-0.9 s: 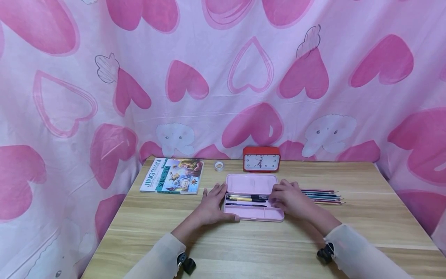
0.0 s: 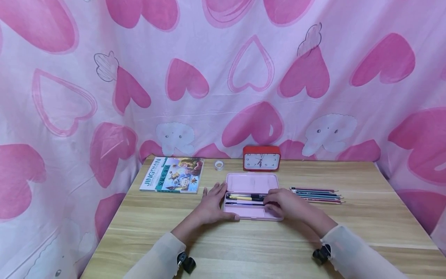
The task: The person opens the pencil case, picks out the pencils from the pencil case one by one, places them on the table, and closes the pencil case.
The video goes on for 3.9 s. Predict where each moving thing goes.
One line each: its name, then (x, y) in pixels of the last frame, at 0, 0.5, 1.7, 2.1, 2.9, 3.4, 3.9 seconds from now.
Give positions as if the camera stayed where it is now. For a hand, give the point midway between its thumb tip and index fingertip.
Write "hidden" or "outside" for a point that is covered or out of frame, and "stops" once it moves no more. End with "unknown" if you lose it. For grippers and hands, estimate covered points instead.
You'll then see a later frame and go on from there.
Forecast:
right hand: (265, 210) (265, 210) (273, 179) (272, 177) (275, 173) (274, 181) (271, 199)

